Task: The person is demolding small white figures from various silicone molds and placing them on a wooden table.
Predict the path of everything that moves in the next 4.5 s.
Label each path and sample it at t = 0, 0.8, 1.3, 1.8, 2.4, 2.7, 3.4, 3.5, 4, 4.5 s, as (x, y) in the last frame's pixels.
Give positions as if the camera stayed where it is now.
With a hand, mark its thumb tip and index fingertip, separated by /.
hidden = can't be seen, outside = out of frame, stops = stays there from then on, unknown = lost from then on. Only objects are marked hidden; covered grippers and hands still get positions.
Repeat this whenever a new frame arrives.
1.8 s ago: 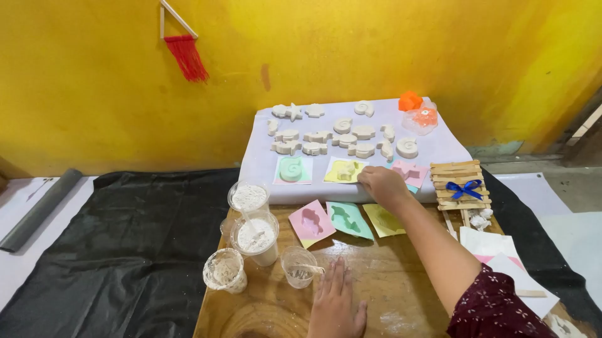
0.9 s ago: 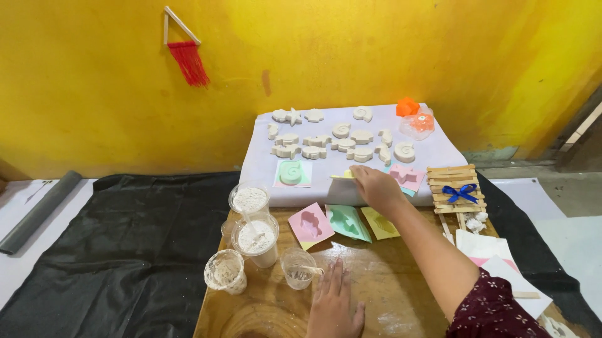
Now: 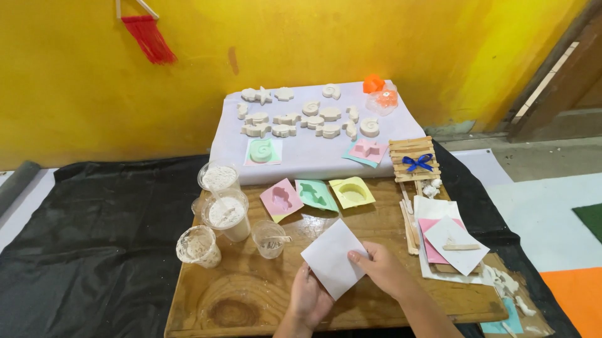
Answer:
yellow silicone seahorse mold: hidden (331, 260) (328, 259) (322, 248) (320, 237) (321, 240) (323, 239) stops
white paper square: (336, 258) (456, 200) (449, 225) stops
white plaster seahorse figure: hidden (331, 262) (328, 261) (323, 250) (322, 240) (322, 244) (324, 243) stops
left hand: (314, 257)/(332, 246) (301, 261)/(323, 249) (305, 264)/(319, 252) (306, 252)/(316, 245) (307, 233)/(317, 239) (306, 235)/(308, 242) (306, 234)/(319, 238) (305, 236)/(316, 238) (306, 234)/(318, 231) (308, 236)/(323, 238)
right hand: (349, 252)/(342, 257) (465, 211)/(458, 198) (463, 251)/(462, 247) (414, 253)/(411, 241) (337, 238)/(338, 241) (340, 243)/(343, 246) (341, 241)/(343, 245) (338, 243)/(333, 242) (340, 250)/(339, 249) (333, 253)/(328, 252)

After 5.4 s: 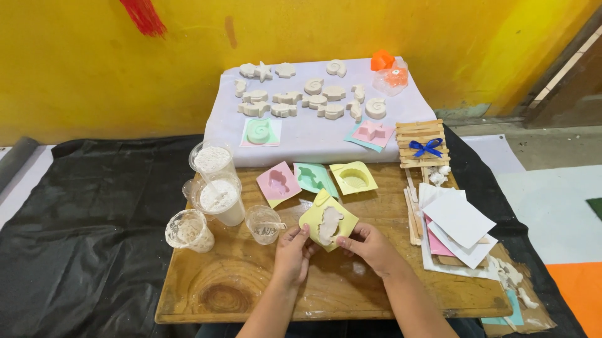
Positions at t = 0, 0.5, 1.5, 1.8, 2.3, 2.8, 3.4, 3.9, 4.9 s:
yellow silicone seahorse mold: (328, 221) (329, 222) (336, 246) (336, 248) (334, 247) (337, 249) (344, 242) (336, 239) (337, 239)
white plaster seahorse figure: (329, 224) (332, 225) (338, 246) (337, 249) (336, 248) (338, 249) (350, 241) (339, 241) (341, 239)
left hand: (308, 225)/(314, 221) (315, 231)/(318, 221) (315, 227)/(319, 229) (316, 228)/(318, 235) (313, 227)/(314, 234) (314, 229)/(315, 229) (325, 232)/(324, 231) (318, 229)/(319, 230) (319, 230)/(319, 231)
right hand: (336, 241)/(331, 233) (342, 229)/(334, 226) (349, 223)/(338, 233) (347, 226)/(350, 245) (345, 226)/(344, 243) (345, 224)/(344, 235) (352, 219)/(345, 221) (349, 219)/(348, 235) (348, 219)/(338, 222)

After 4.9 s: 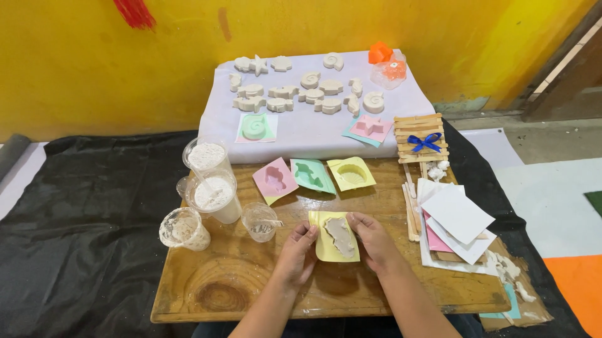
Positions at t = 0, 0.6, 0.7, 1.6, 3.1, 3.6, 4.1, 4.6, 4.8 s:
yellow silicone seahorse mold: (335, 237) (332, 233) (333, 232) (345, 218) (325, 220) (326, 220) (330, 221) (330, 222) (336, 221)
white plaster seahorse figure: (340, 237) (339, 232) (341, 232) (352, 222) (324, 225) (327, 228) (330, 227) (331, 228) (336, 226)
left hand: (317, 228)/(316, 228) (316, 227)/(313, 228) (315, 226)/(313, 230) (342, 229)/(341, 220) (310, 217)/(308, 207) (311, 216)/(312, 211) (314, 214)/(313, 213) (314, 215)/(315, 210) (321, 216)/(324, 214)
right hand: (346, 216)/(336, 220) (346, 211)/(338, 222) (348, 210)/(342, 223) (367, 205)/(359, 220) (342, 225)/(341, 234) (342, 226)/(339, 228) (349, 217)/(349, 226) (348, 220)/(342, 227) (352, 216)/(349, 224)

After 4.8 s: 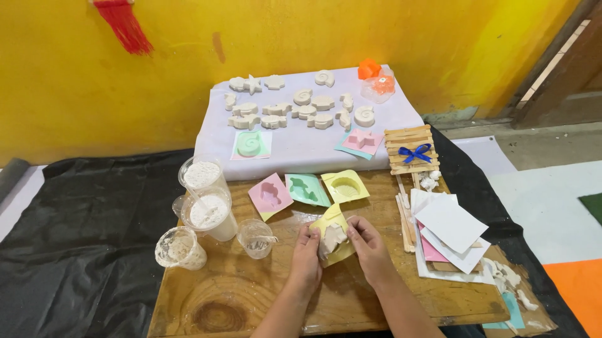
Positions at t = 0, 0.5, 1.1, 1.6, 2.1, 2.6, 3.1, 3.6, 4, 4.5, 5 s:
yellow silicone seahorse mold: (332, 234) (334, 221) (332, 220) (334, 221) (323, 224) (328, 221) (333, 216) (328, 230) (322, 227) (318, 230) (320, 231)
white plaster seahorse figure: (332, 239) (335, 233) (333, 234) (334, 234) (315, 228) (318, 226) (326, 223) (335, 231) stops
left hand: (317, 229)/(320, 227) (346, 245)/(330, 220) (339, 240)/(331, 224) (339, 240)/(333, 225) (322, 234)/(313, 219) (328, 236)/(315, 218) (318, 235)/(319, 216) (320, 230)/(323, 227) (317, 229)/(318, 233) (313, 228)/(316, 231) (314, 228)/(315, 229)
right hand: (347, 228)/(344, 236) (347, 228)/(344, 236) (346, 229)/(344, 236) (348, 228)/(346, 236) (327, 245)/(334, 248) (335, 236)/(330, 236) (341, 231)/(335, 226) (347, 226)/(342, 226) (326, 243)/(338, 221) (327, 243)/(338, 222) (331, 239)/(339, 224)

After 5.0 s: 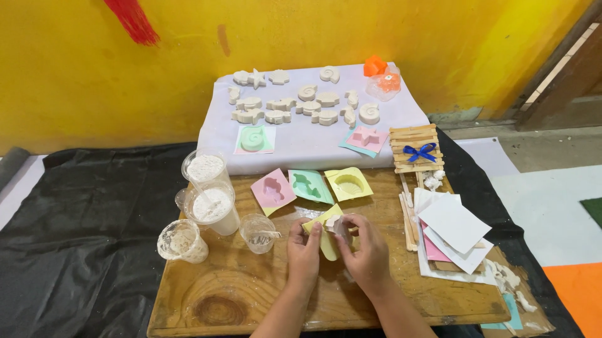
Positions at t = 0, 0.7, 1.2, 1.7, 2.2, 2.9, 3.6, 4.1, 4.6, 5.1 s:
yellow silicone seahorse mold: (325, 228) (336, 218) (331, 217) (332, 214) (344, 209) (336, 212) (328, 214) (341, 204) (350, 210) (351, 209)
white plaster seahorse figure: (337, 227) (349, 214) (345, 217) (345, 215) (354, 211) (353, 215) (365, 208) (379, 203) (382, 204) (345, 225)
left hand: (318, 225)/(319, 225) (339, 237)/(337, 241) (334, 235)/(331, 244) (333, 233)/(330, 240) (339, 242)/(344, 238) (336, 236)/(337, 234) (316, 228)/(317, 224) (326, 218)/(328, 212) (336, 212)/(328, 199) (342, 225)/(343, 212)
right hand: (335, 236)/(344, 221) (348, 224)/(361, 211) (340, 231)/(356, 213) (341, 230)/(356, 212) (347, 225)/(362, 211) (351, 225)/(366, 213) (374, 215)/(367, 197) (385, 213)/(383, 195) (389, 213)/(385, 196) (352, 228)/(348, 211)

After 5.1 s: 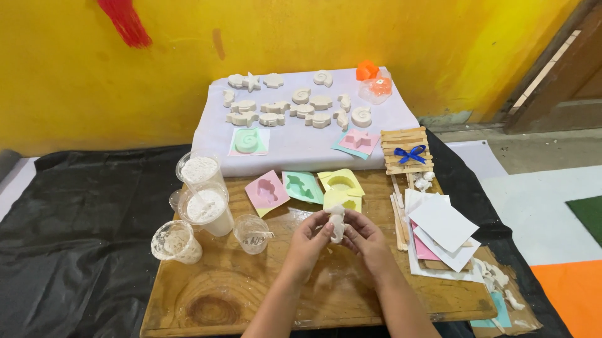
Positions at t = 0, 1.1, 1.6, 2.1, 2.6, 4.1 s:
white plaster seahorse figure: (337, 224) (314, 221) (316, 224) (313, 223) (313, 225) (326, 232)
left hand: (334, 224)/(335, 212) (315, 223)/(316, 213) (315, 225)/(317, 216) (312, 226)/(314, 216) (314, 228)/(314, 218) (330, 239)/(322, 222)
right hand: (344, 228)/(340, 212) (329, 254)/(324, 252) (354, 256)/(348, 245) (372, 249)/(363, 241) (362, 242)/(358, 242) (345, 251)/(345, 234)

